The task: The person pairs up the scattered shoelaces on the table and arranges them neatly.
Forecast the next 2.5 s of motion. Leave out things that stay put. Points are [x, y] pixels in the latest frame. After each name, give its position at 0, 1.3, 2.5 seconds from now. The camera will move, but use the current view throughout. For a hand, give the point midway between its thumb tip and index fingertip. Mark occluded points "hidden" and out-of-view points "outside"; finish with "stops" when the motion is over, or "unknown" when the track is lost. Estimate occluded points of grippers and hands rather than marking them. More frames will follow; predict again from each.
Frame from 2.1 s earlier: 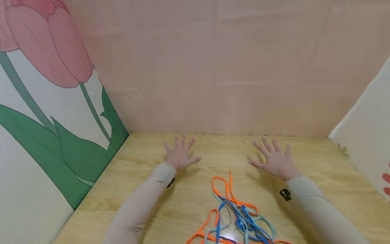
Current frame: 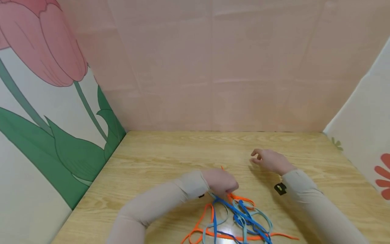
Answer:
orange shoelace: [238, 198] [220, 185] [224, 146]
left hand: [234, 193] [227, 163] [186, 111]
right hand: [258, 159] [231, 173] [286, 113]

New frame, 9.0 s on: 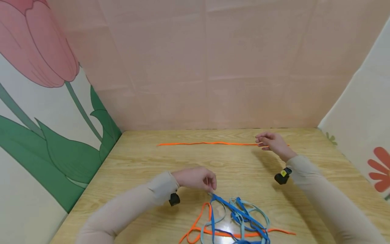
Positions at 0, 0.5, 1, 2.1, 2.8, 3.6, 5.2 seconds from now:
orange shoelace: [210, 230] [210, 230] [210, 231] [212, 210] [212, 210] [213, 205] [213, 203]
light blue shoelace: [240, 220] [240, 220] [240, 220] [240, 220] [240, 220] [240, 220] [237, 198]
dark blue shoelace: [238, 215] [238, 215] [238, 215] [238, 215] [238, 215] [238, 215] [240, 204]
left hand: [220, 191] [206, 231] [206, 229] [208, 195] [194, 230] [200, 181] [194, 168]
right hand: [265, 137] [266, 137] [265, 138] [265, 139] [265, 140] [265, 140] [244, 170]

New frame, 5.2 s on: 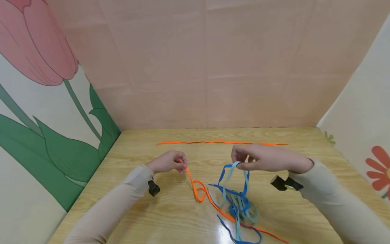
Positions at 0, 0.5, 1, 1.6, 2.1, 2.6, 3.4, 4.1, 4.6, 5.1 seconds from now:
orange shoelace: [211, 202] [209, 198] [211, 200] [211, 201] [211, 202] [212, 203] [212, 202] [221, 151] [222, 150] [220, 133]
light blue shoelace: [235, 197] [230, 195] [229, 203] [232, 195] stops
dark blue shoelace: [238, 203] [234, 195] [232, 197] [235, 203] stops
left hand: [193, 167] [194, 167] [195, 167] [193, 167] [192, 166] [193, 166] [190, 163] [167, 125] [161, 129] [154, 132]

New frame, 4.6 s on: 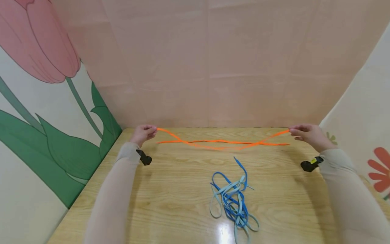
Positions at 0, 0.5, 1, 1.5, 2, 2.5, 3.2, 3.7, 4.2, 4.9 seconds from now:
orange shoelace: [223, 149] [222, 133] [222, 136] [222, 143] stops
left hand: [163, 128] [155, 131] [158, 131] [162, 133] [164, 136] [163, 139] [160, 140] [158, 137] [176, 133] [219, 190]
right hand: [296, 130] [301, 130] [297, 132] [296, 135] [294, 140] [295, 141] [298, 141] [302, 133] [279, 136] [271, 140]

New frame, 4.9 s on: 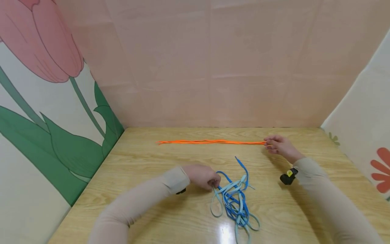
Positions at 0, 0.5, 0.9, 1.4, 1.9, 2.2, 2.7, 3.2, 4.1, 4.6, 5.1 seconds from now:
light blue shoelace: [230, 191] [230, 190] [224, 176] [225, 177] stops
left hand: [221, 190] [219, 181] [206, 135] [203, 137] stops
right hand: [273, 141] [273, 140] [269, 142] [247, 181] [245, 169] [247, 158] [249, 157] [250, 156] [253, 159] [251, 169] [245, 179]

